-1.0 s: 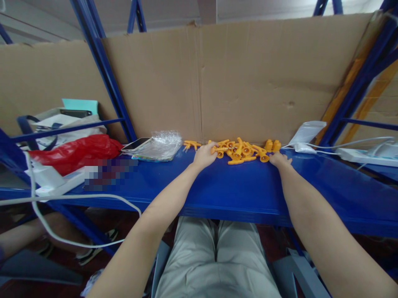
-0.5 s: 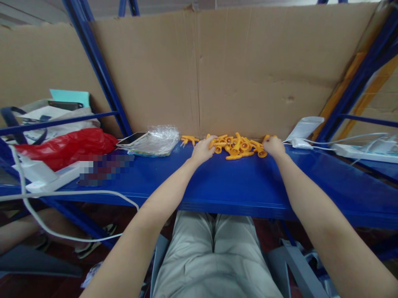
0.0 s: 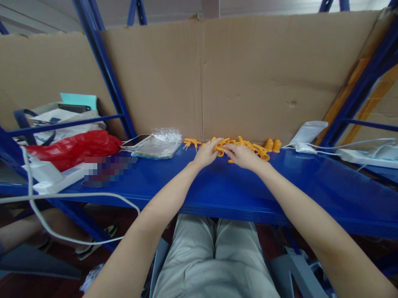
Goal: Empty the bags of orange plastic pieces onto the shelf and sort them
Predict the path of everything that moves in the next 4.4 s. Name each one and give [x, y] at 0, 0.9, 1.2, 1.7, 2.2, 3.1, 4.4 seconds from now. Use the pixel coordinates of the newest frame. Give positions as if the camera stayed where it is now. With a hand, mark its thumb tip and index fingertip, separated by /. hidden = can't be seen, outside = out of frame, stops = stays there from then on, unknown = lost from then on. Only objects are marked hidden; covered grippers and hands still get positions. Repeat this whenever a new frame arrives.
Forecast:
orange T-shaped plastic piece: hidden [239, 129] [237, 132] [220, 131] [196, 139] [193, 141] [192, 142]
left hand: [216, 151]/[223, 140] [225, 149]/[226, 143] [229, 157]/[229, 158] [220, 148]/[221, 150] [200, 147]/[201, 150] [202, 147]/[201, 146] unknown
right hand: [224, 150]/[220, 150] [230, 138]/[236, 142] [228, 141]/[232, 145] [227, 150]/[223, 147] [226, 164]/[224, 158] stops

